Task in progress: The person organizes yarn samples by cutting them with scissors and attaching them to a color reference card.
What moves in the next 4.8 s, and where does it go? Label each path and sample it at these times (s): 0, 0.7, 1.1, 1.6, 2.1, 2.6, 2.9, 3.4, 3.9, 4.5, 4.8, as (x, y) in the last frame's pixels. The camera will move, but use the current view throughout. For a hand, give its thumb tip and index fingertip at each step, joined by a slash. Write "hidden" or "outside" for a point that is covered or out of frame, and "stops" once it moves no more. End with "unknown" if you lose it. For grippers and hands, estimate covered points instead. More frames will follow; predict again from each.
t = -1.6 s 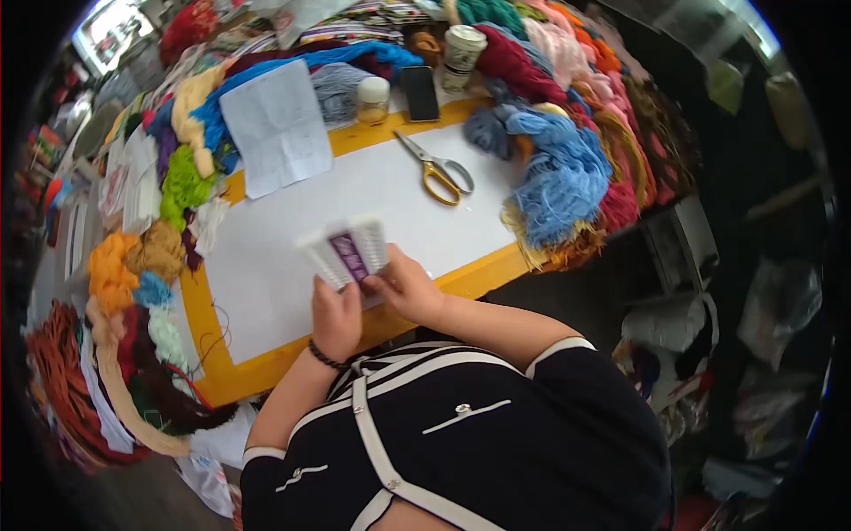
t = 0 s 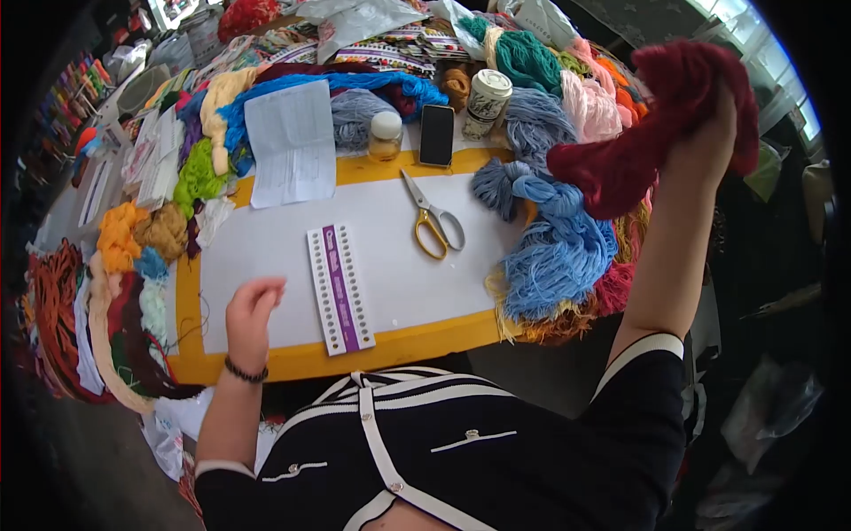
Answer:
crimson yarn skein: (658, 117) (146, 427) (128, 464) (124, 410) (163, 478) (169, 427) (182, 393) (181, 389) (190, 391) (193, 400) (172, 431)

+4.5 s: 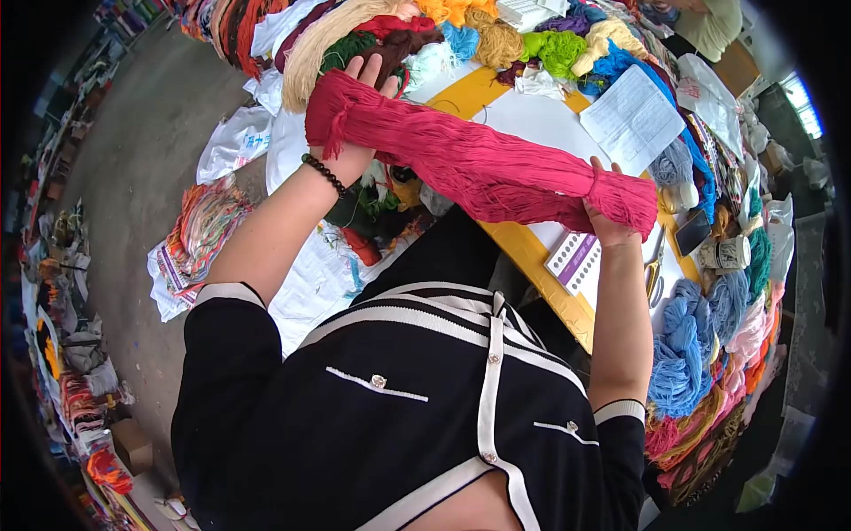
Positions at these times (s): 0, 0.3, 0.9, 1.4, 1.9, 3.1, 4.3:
crimson yarn skein: (479, 162) (471, 157) (477, 173) (483, 181) (560, 212) (574, 225) (587, 198)
left hand: (387, 110)/(399, 76) (390, 98)/(357, 46) (372, 97)/(339, 53) (336, 107)/(321, 83) (435, 249)/(436, 250) (525, 193)/(526, 189) (544, 237)/(546, 201)
right hand: (634, 180)/(614, 165) (662, 184)/(630, 159) (661, 189)/(639, 161) (617, 168)/(619, 153) (646, 164)/(596, 130) (657, 178)/(595, 133) (618, 153)/(592, 134)

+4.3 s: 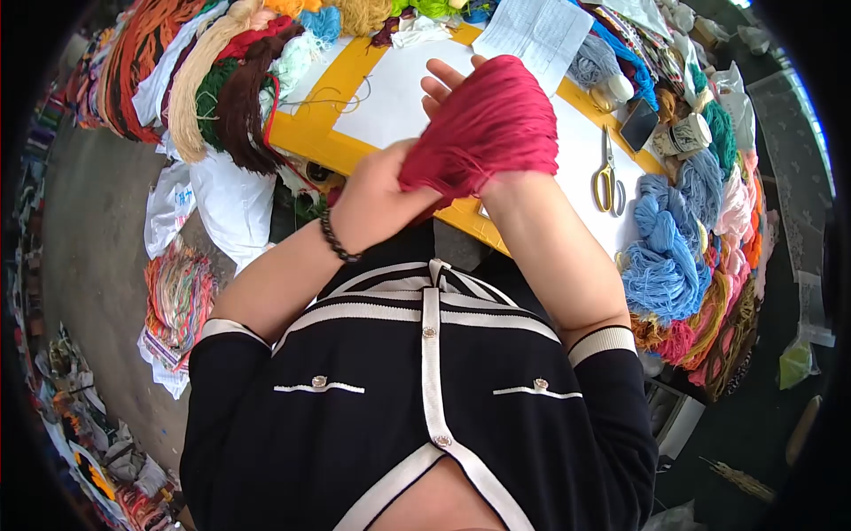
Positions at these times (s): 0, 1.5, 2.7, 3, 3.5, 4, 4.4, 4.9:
crimson yarn skein: (481, 133) (326, 137) hidden (342, 165) (376, 236) (378, 226) (410, 157) (390, 102)
right hand: (497, 69)/(463, 61) (429, 121)/(395, 115) unknown

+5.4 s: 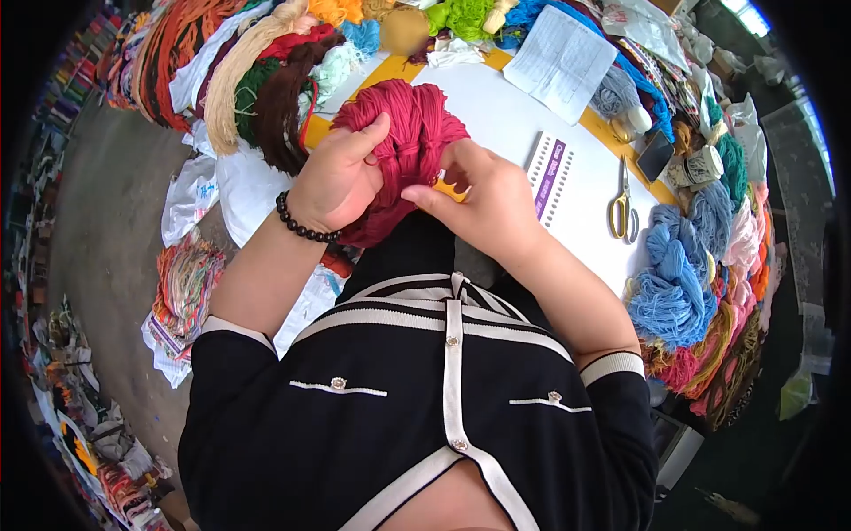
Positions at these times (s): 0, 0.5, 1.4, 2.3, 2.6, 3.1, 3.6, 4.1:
crimson yarn skein: (399, 146) (401, 146) (423, 119) (452, 125) (453, 134) (441, 145) (463, 146) (460, 136)
left hand: (384, 112)/(419, 105) (363, 95)/(408, 92) (388, 5)/(457, 14) (440, 196)/(449, 152) (441, 188)/(454, 146) (445, 171)/(454, 126) (462, 180)/(464, 139) (422, 87)/(450, 109)
right hand: (430, 177)/(452, 168) (497, 149)/(490, 161) (420, 124)/(386, 131) (549, 36)/(498, 26) (535, 52)/(492, 57) (477, 163)/(475, 181) (587, 128)/(573, 129) (564, 109)/(549, 111)

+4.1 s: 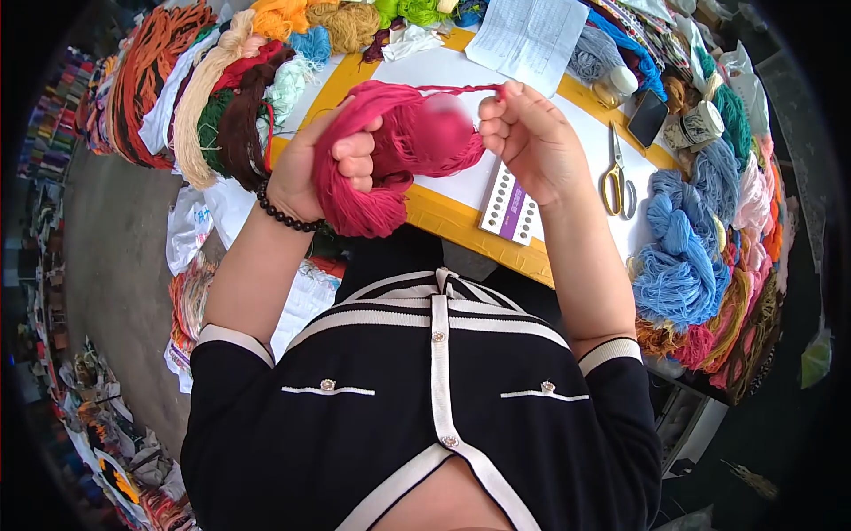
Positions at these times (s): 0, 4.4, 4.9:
stack of white and purple thread cards: (512, 203) (512, 203) (568, 191)

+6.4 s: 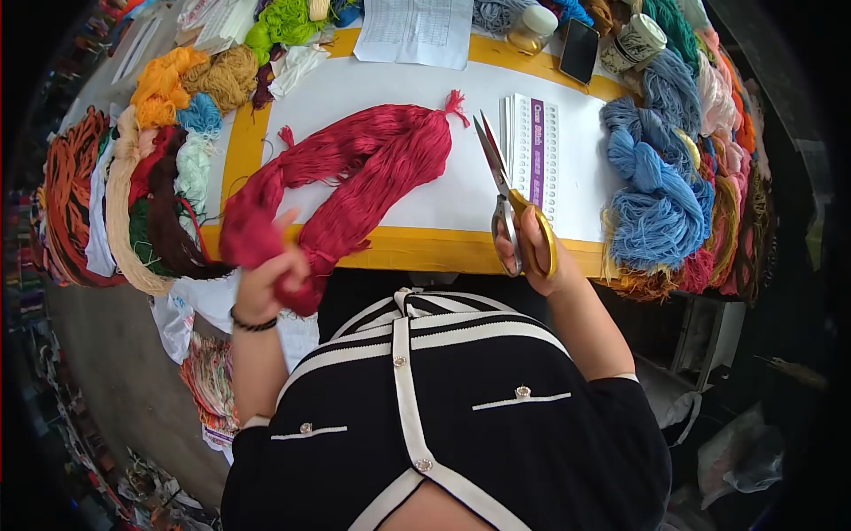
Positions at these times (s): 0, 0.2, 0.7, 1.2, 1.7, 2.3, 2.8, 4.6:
crimson yarn skein: (339, 183) (349, 173) (352, 176) (344, 183) (338, 189) (307, 197) (289, 178) hidden
gold and silver scissors: (509, 198) (513, 186) (517, 186) (507, 173) (502, 124) (534, 104) (599, 100) hidden
left hand: (285, 258)/(290, 220) (375, 231)/(374, 216) (354, 237)/(357, 237) (342, 248)/(345, 241) (276, 222)/(289, 225) (136, 235)/(146, 209) (103, 225)/(105, 213) unknown
right hand: (533, 205)/(501, 228) (522, 200)/(501, 226) (507, 203)/(504, 232) (490, 181)/(495, 212) (464, 164)/(481, 162) (505, 128)/(515, 120) (561, 124)/(567, 117) unknown

